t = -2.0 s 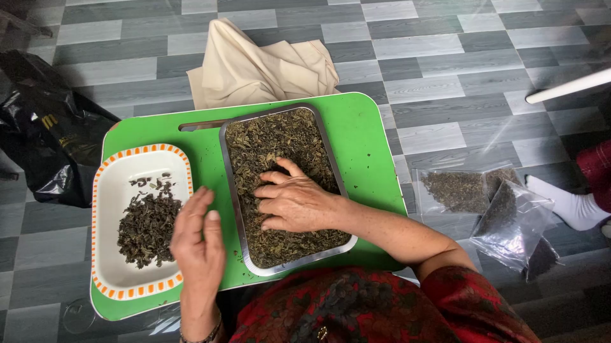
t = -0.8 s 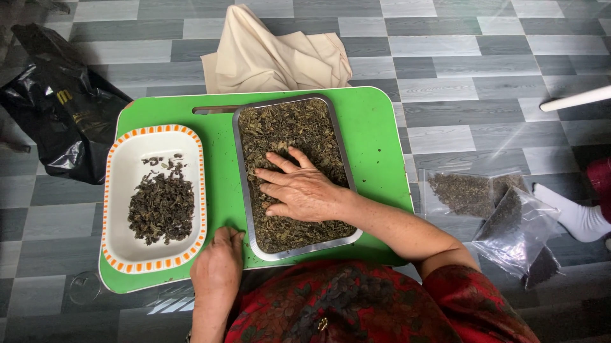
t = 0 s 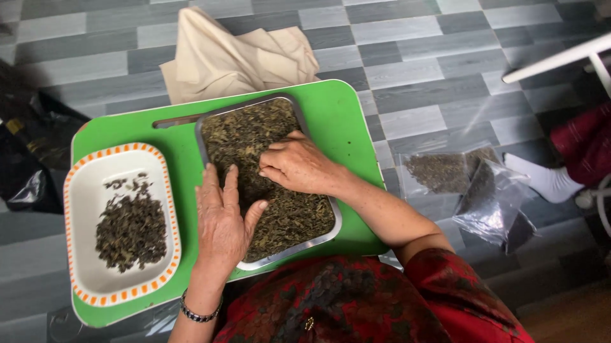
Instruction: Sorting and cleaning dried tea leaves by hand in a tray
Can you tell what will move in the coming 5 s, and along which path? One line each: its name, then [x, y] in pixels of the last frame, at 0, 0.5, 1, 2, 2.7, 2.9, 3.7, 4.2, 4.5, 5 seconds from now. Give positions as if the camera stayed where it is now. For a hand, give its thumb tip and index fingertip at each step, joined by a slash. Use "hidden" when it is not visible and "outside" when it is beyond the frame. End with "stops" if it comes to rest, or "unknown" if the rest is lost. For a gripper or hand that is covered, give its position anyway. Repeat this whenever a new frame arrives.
loose dried tea leaves: [266, 179] [274, 174] [281, 169] [279, 168] [283, 170] [280, 171] [262, 177] stops
left hand: [265, 202]/[234, 166] [283, 204]/[251, 161] [281, 223]/[250, 172] [237, 215]/[219, 194] [255, 194]/[238, 174] [279, 182]/[266, 155] [245, 159]/[246, 149] [272, 177]/[272, 172] [263, 167]/[264, 166] [268, 170]/[268, 171]
right hand: [263, 171]/[271, 172] [275, 170]/[287, 167] [276, 184]/[276, 171] [306, 169]/[295, 175] [282, 169]/[293, 173] [281, 166]/[286, 165] [284, 127]/[282, 131] [295, 140]/[286, 147] [309, 166]/[303, 164] [299, 164]/[295, 162]

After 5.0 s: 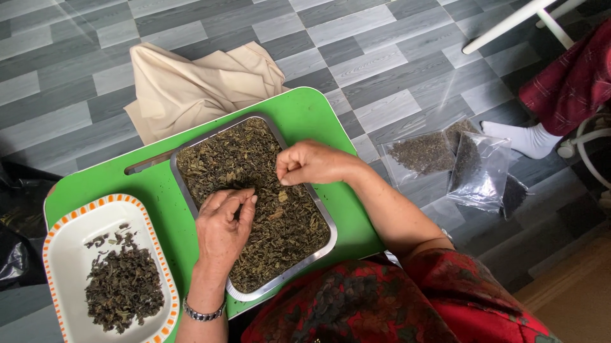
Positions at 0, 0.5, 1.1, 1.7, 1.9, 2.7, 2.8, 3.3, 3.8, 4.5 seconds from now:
small bunch of picked tea leaves: hidden [285, 154] [294, 146] hidden hidden hidden hidden hidden hidden hidden
left hand: [254, 195]/[254, 196] [307, 215]/[299, 181] [292, 210]/[284, 204] [270, 205]/[263, 191] [271, 213]/[265, 207] [245, 196]/[243, 198] [247, 197]/[244, 199] [230, 192]/[231, 195] [221, 189]/[225, 186] [222, 201]/[219, 198]
right hand: [284, 181]/[279, 181] [279, 141]/[280, 140] [288, 133]/[281, 135] [275, 189]/[267, 188] [273, 189]/[268, 190] [267, 181]/[265, 181] [266, 179]/[263, 179] [264, 180]/[263, 179] [237, 222]/[243, 202] [244, 194]/[242, 198]

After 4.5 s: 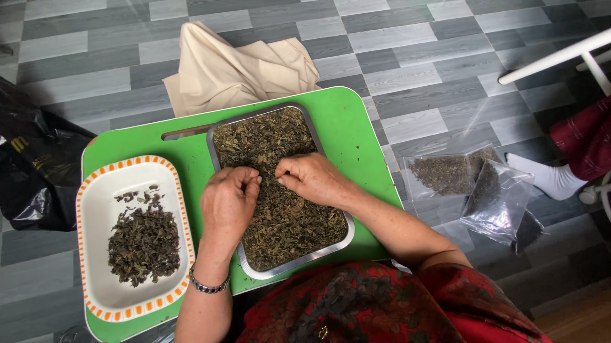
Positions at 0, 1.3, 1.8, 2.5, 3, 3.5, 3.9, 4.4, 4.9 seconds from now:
small bunch of picked tea leaves: hidden hidden hidden [306, 169] [304, 165] [296, 172] [293, 180] stops
left hand: [258, 179]/[256, 177] [280, 195]/[278, 189] [280, 196]/[280, 193] [282, 196]/[284, 190] [277, 185]/[279, 183] [288, 191]/[285, 177] [284, 187]/[294, 183] [284, 182]/[285, 180] [261, 174]/[271, 175]
right hand: [281, 176]/[278, 179] [299, 160]/[290, 163] [287, 177]/[283, 177] [300, 146]/[289, 159] [299, 137]/[281, 152] [303, 131]/[274, 152] [298, 140]/[267, 165] [293, 142]/[266, 168] [289, 150]/[274, 174]

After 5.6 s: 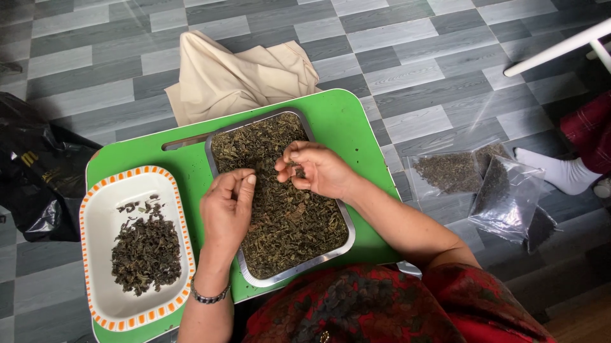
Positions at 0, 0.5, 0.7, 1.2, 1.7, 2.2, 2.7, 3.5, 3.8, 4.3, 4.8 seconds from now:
left hand: [251, 175]/[252, 175] [241, 180]/[242, 178] [231, 176]/[231, 173] [232, 177]/[233, 172] [247, 190]/[246, 186] [247, 189]/[246, 185] [265, 201]/[260, 190] [247, 195]/[250, 188] [255, 199]/[259, 194] [256, 196]/[257, 191] [263, 201]/[262, 197]
right hand: [290, 156]/[287, 159] [281, 190]/[279, 197] [267, 196]/[266, 197] [266, 202]/[254, 204] [273, 190]/[269, 194] [269, 192]/[266, 193] [274, 166]/[270, 170] [282, 151]/[285, 171] [279, 151]/[282, 173] [275, 180]/[276, 184] [283, 164]/[279, 164]

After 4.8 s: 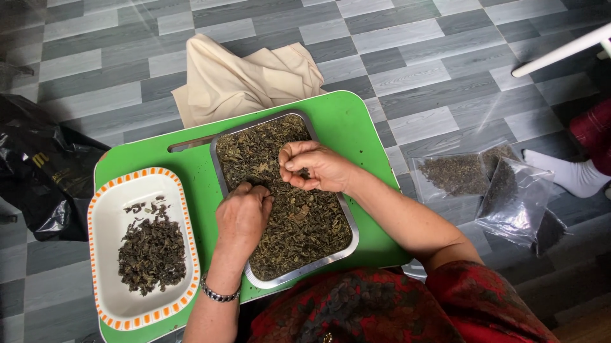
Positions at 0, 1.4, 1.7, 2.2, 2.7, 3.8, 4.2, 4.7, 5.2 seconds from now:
small bunch of picked tea leaves: [302, 172] hidden hidden hidden hidden hidden hidden [340, 192] hidden
left hand: [269, 201]/[268, 197] [274, 195]/[282, 193] [273, 195]/[281, 191] [293, 201]/[294, 189] [295, 198]/[296, 197] [309, 232]/[307, 226] [303, 228]/[303, 231] [272, 190]/[276, 196] [261, 188]/[259, 184]
right hand: [288, 165]/[285, 164] [316, 214]/[316, 208] [311, 198]/[306, 194] [311, 194]/[306, 191] [307, 189]/[299, 197] [316, 221]/[310, 213] [317, 208]/[317, 202] [325, 175]/[325, 186] [326, 210]/[323, 217]

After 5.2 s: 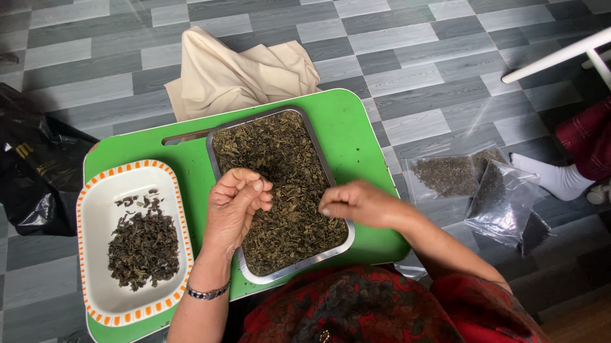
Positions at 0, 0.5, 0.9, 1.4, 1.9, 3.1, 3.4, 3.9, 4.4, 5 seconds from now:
left hand: [260, 184]/[258, 179] [260, 183]/[259, 177] [262, 183]/[262, 179] [257, 180]/[257, 175] [255, 178]/[253, 174] [259, 187]/[261, 176] [255, 194]/[263, 189] [262, 191]/[265, 189] [269, 191]/[268, 187] [224, 178]/[233, 167]
right hand: [325, 208]/[321, 214] [309, 214]/[309, 218] [318, 214]/[314, 214] [310, 212]/[305, 212] [294, 188]/[292, 190] [289, 158]/[288, 173] [287, 176]/[289, 185] [287, 179]/[278, 178] [288, 180]/[279, 180] [273, 191]/[267, 189]

